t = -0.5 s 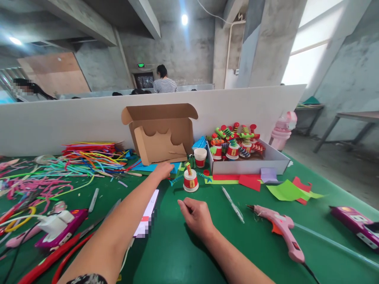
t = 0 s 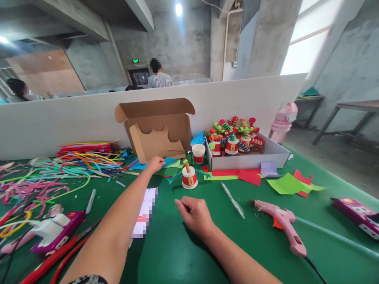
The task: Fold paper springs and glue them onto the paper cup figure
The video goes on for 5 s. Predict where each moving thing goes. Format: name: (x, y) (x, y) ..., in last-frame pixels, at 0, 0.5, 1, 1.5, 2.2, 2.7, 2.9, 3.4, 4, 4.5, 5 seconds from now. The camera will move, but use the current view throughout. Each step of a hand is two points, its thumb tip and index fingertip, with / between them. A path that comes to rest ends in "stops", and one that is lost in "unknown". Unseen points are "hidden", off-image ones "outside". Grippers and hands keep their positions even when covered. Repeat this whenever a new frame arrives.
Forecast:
left hand: (164, 163)/(162, 167) (165, 164)/(163, 166) (168, 169)/(167, 167) (168, 171)/(171, 171) (168, 168)/(170, 172) (166, 167)/(167, 169) (165, 165)/(167, 166) (165, 167)/(173, 162) (167, 168)/(169, 171) (165, 167)/(165, 172) (169, 171)/(171, 170)

